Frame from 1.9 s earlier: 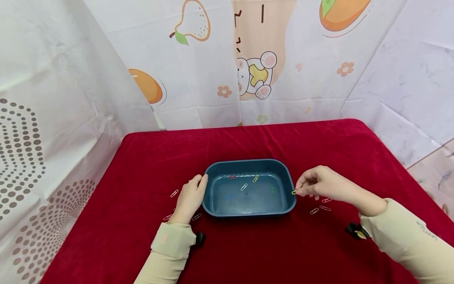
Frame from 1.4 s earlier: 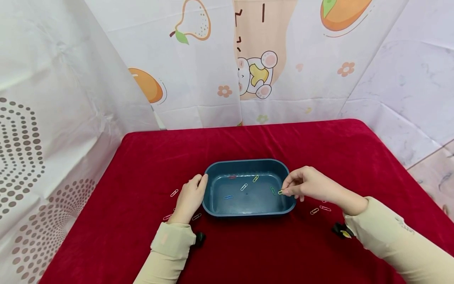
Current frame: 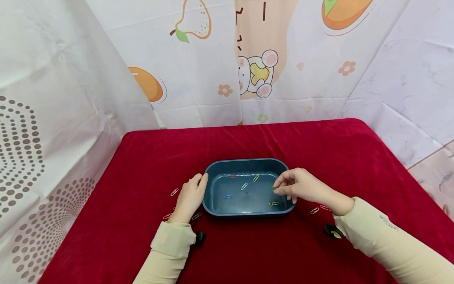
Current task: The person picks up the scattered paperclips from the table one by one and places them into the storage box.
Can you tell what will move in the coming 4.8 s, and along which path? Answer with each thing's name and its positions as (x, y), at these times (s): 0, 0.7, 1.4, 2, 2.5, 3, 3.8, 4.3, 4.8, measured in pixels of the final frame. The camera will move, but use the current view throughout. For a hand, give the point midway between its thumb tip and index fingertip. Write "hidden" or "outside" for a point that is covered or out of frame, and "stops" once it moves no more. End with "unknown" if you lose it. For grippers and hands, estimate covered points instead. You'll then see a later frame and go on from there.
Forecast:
right hand: (275, 193) (283, 192) (301, 196) (309, 205) (310, 211) (311, 213) (311, 215) (311, 215) (310, 211)

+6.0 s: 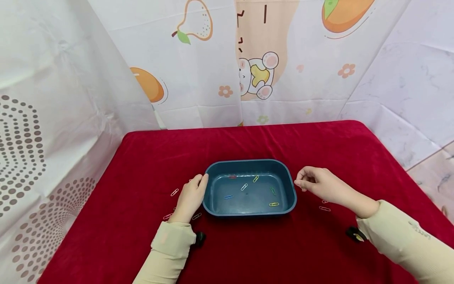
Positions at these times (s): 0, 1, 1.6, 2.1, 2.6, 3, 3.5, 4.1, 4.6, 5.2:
yellow paperclip: (295, 182) (276, 176) (264, 181) (260, 185) (260, 185) (260, 200) stops
right hand: (298, 185) (276, 179) (265, 184) (261, 188) (260, 188) (260, 187) (263, 186) (276, 186) (288, 186) (301, 189)

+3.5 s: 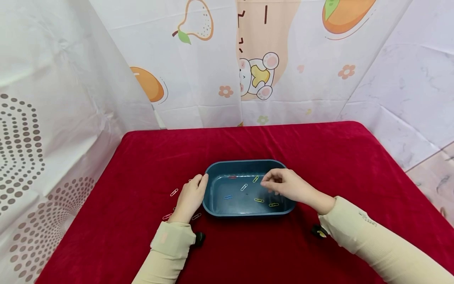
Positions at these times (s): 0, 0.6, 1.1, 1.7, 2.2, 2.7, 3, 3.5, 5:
right hand: (263, 187) (276, 186) (288, 187) (301, 190) (315, 194) (325, 198) (325, 203) (323, 208) (323, 215)

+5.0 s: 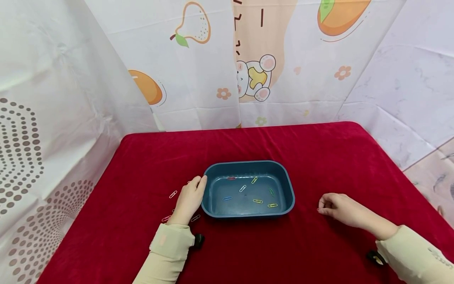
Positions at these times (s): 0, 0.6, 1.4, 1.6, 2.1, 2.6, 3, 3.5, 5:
pink paperclip: (319, 210) (313, 202) (300, 187) (295, 185) (284, 184) (274, 181) (268, 179) (262, 177) (267, 189)
right hand: (321, 215) (315, 207) (301, 190) (297, 188) (285, 186) (275, 184) (268, 181) (263, 180) (272, 176)

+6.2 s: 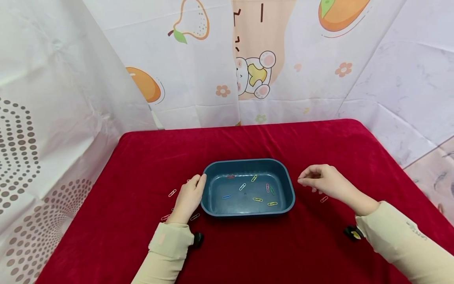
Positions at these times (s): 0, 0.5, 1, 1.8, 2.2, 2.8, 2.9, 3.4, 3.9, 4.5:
pink paperclip: (323, 199) (323, 199) (323, 199) (322, 200) (322, 200) (322, 201) (322, 201) (322, 201) (315, 195) (306, 187)
right hand: (300, 183) (311, 191) (321, 199) (323, 204) (323, 204) (324, 205) (324, 206) (323, 205) (316, 200) (307, 191)

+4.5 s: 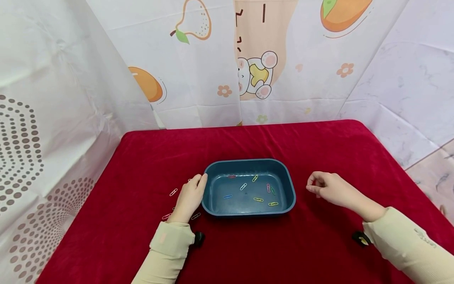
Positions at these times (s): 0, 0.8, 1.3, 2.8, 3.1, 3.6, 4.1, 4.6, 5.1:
pink paperclip: (307, 187) (292, 179) (281, 175) (258, 173) (260, 186) stops
right hand: (308, 191) (294, 182) (282, 178) (258, 175) (258, 175) (259, 172) (266, 165) (281, 160) (287, 164)

